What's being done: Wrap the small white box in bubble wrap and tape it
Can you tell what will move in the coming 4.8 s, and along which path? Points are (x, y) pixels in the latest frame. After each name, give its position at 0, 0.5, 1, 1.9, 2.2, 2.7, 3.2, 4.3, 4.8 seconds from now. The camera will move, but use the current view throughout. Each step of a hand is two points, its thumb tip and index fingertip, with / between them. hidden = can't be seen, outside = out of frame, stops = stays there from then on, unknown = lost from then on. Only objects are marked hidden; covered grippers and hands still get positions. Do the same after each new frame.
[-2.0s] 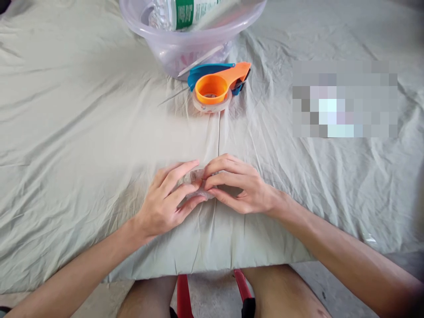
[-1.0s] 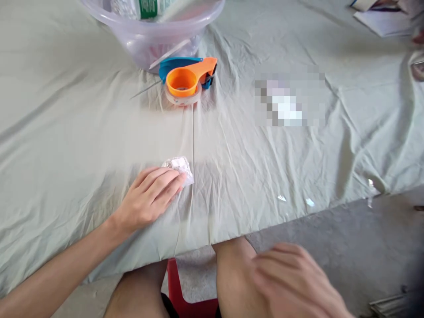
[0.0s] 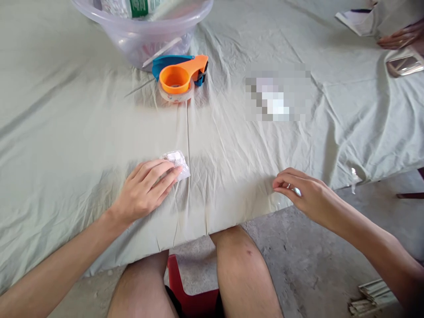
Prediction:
strip of clear tape: (276, 186) (300, 221) (246, 195) (163, 155) (162, 155) (163, 156) (166, 156) (160, 158) hidden
left hand: (172, 175)/(182, 167) (171, 175)/(181, 168) (169, 175)/(183, 169) (167, 173)/(174, 171) (167, 174)/(175, 172) (170, 173)/(175, 176) (170, 173)/(178, 173) (169, 177)/(183, 171) (167, 172)/(176, 169)
right hand: (274, 184)/(276, 192) (303, 223)/(291, 214) unknown

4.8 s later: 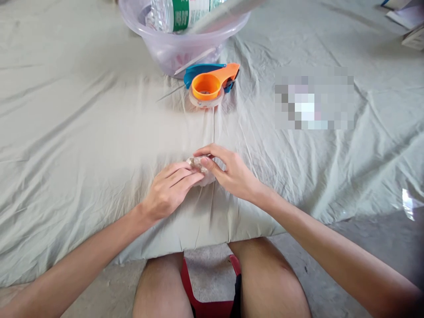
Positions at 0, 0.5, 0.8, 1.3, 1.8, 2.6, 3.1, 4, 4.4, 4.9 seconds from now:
left hand: (195, 176)/(206, 174) (201, 181)/(198, 182) (200, 181)/(200, 180) (203, 175)/(201, 154) (213, 188)/(196, 141) (209, 200)/(192, 141) (187, 172)/(191, 170) (200, 183)/(192, 148) (199, 179)/(191, 147) (200, 182)/(194, 143)
right hand: (198, 159)/(194, 159) (200, 162)/(194, 162) (199, 160)/(191, 157) (203, 162)/(195, 154) (202, 164)/(193, 153) (207, 168)/(197, 147) (200, 182)/(196, 155) (203, 181)/(201, 155) (203, 177)/(203, 147) (207, 176)/(200, 149)

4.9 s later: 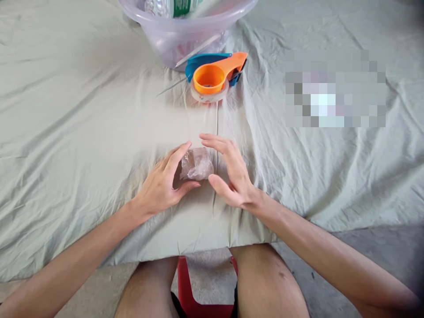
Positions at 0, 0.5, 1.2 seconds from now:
right hand: (206, 177)/(199, 147) (222, 162)/(211, 158) (195, 177)/(193, 158)

